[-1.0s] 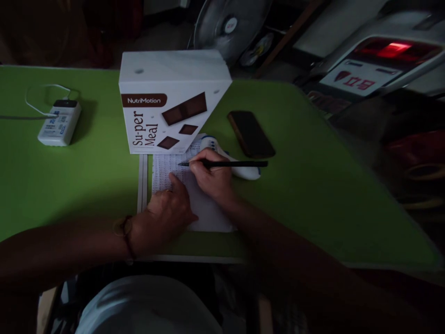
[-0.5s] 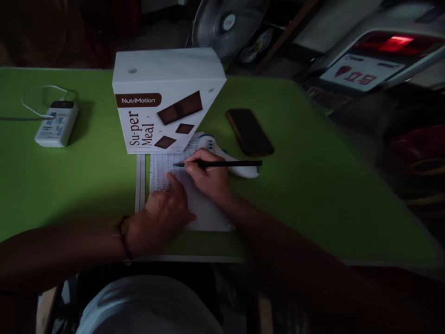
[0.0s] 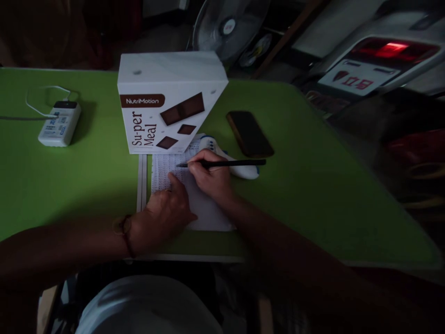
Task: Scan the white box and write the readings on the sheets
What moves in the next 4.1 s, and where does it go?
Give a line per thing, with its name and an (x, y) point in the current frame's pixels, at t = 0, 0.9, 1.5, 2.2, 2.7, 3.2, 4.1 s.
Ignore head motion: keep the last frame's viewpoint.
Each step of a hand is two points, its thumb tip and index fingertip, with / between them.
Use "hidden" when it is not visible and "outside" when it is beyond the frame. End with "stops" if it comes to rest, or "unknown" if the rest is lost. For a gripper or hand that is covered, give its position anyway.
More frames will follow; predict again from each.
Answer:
black pen: (221, 164) (220, 165) (221, 165) (213, 178) (188, 188) (187, 182) (187, 182)
white and blue infrared thermometer: (229, 161) (229, 161) (229, 161) (229, 161) (229, 161) (211, 152) (263, 119)
left hand: (192, 214)/(177, 182) (192, 214)/(176, 183) (191, 214)/(176, 182) (190, 214)/(177, 183) (188, 205)/(181, 186) (188, 207)/(179, 185) (147, 141)/(142, 120)
right hand: (190, 163)/(190, 168) (188, 165)/(190, 170) (190, 165)/(191, 170) (188, 167)/(181, 166) (192, 170)/(172, 170) (210, 166)/(205, 153) (220, 151)/(230, 142)

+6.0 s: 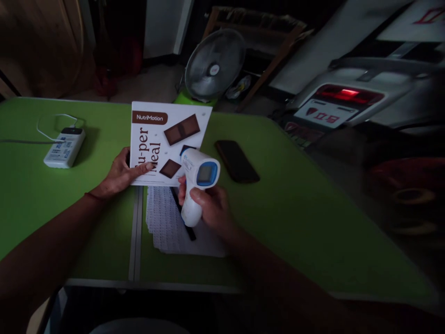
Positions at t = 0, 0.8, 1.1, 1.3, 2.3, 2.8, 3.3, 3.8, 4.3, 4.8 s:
black pen: (180, 208) (180, 208) (180, 208) (180, 208) (180, 208) (180, 208) (194, 194) (215, 192) (214, 185) (209, 188)
white and blue infrared thermometer: (197, 181) (198, 181) (197, 180) (197, 183) (206, 180) (209, 184) stops
white NutriMotion Super Meal box: (167, 144) (169, 142) (169, 142) (168, 144) (147, 127) (154, 132) (152, 133) stops
left hand: (155, 165)/(145, 153) (156, 167)/(146, 154) (156, 166)/(145, 153) (156, 166)/(146, 154) (142, 152)/(129, 139) (144, 157)/(132, 138) unknown
right hand: (185, 188)/(181, 184) (185, 189)/(180, 185) (185, 188)/(180, 185) (188, 188)/(181, 184) (198, 187)/(209, 188) (185, 192)/(185, 185) (197, 187)/(184, 177) (200, 179)/(186, 177) (183, 185)/(186, 182) (182, 186)/(182, 187)

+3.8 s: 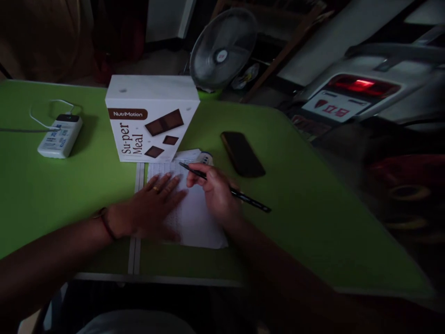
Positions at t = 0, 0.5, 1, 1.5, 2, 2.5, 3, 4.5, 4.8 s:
black pen: (224, 186) (221, 179) (215, 181) (213, 180) (214, 182) (214, 181) (217, 180) (214, 183) (216, 183)
left hand: (178, 241)/(183, 192) (184, 236)/(190, 214) (185, 244)/(179, 202) stops
right hand: (204, 172)/(188, 170) (185, 178)/(188, 175) (184, 179)/(183, 181) (181, 181)/(182, 183) (184, 180)/(183, 182) (183, 180)/(185, 183) stops

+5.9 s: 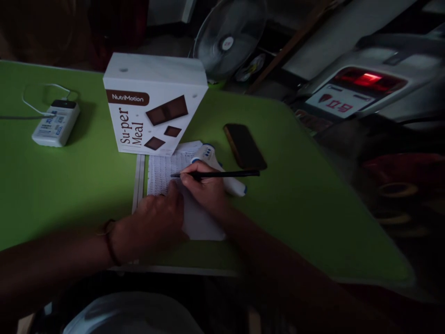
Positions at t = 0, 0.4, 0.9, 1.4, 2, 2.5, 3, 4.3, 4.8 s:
black pen: (216, 174) (217, 175) (220, 175) (221, 173) (224, 174) (220, 175) (222, 175) (194, 198) (194, 198)
white and blue infrared thermometer: (218, 166) (218, 166) (218, 166) (218, 166) (218, 166) (218, 166) (218, 166) (204, 168) (215, 149)
left hand: (185, 237)/(178, 194) (184, 236)/(177, 193) (185, 235)/(177, 193) (185, 236)/(176, 194) (184, 237)/(176, 196) (184, 236)/(176, 195) (182, 235)/(173, 197) (156, 139)/(147, 143) (144, 150)/(137, 127)
right hand: (182, 175)/(184, 179) (184, 175)/(186, 179) (185, 175)/(187, 179) (188, 175)/(189, 178) (188, 174)/(189, 177) (186, 176)/(187, 179) (187, 174)/(187, 177) (205, 173)/(192, 162) (208, 167)/(211, 158)

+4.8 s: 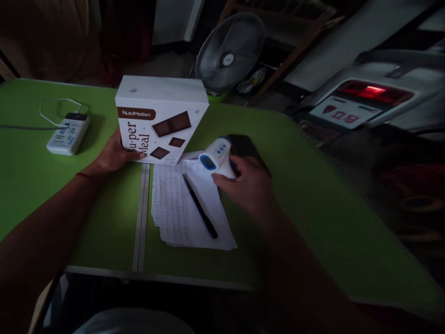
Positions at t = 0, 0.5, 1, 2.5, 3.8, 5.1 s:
white and blue infrared thermometer: (219, 159) (203, 182) (194, 180) (193, 181) (193, 180) (198, 182)
white NutriMotion Super Meal box: (159, 122) (181, 124) stops
left hand: (151, 158)/(144, 136) (164, 154)/(149, 143) (165, 156)/(153, 142) stops
right hand: (212, 176)/(215, 166) (191, 191)/(190, 194) (183, 187)/(182, 191) (182, 188)/(180, 191) (181, 188)/(178, 192) (189, 187)/(185, 191)

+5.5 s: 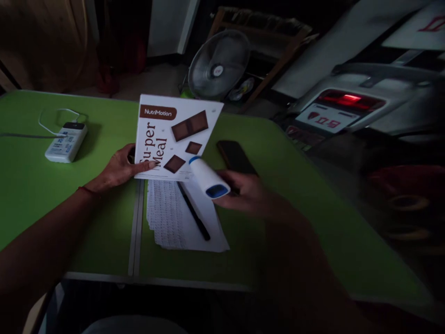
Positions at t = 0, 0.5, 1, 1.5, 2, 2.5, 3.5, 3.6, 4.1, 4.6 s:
black pen: (194, 211) (194, 211) (194, 209) (204, 196) (221, 199) (213, 197) (215, 191) (215, 193) (215, 189) (211, 189)
white NutriMotion Super Meal box: (177, 136) (153, 120) (151, 125) stops
left hand: (157, 164)/(146, 152) (141, 149)/(130, 136) (129, 143)/(114, 132) (162, 192)/(161, 172) (162, 197)/(159, 171) (161, 191)/(158, 170) (161, 192)/(158, 175) (161, 193)/(158, 175) (159, 195)/(156, 175) (158, 197)/(155, 175)
right hand: (208, 196)/(205, 184) (209, 190)/(206, 180) (182, 200)/(187, 194) (200, 182)/(186, 175) (198, 178)/(185, 180) (182, 187)/(180, 183) (185, 187)/(183, 184) (185, 187)/(182, 184) (187, 185)/(185, 186) (184, 185)/(182, 187)

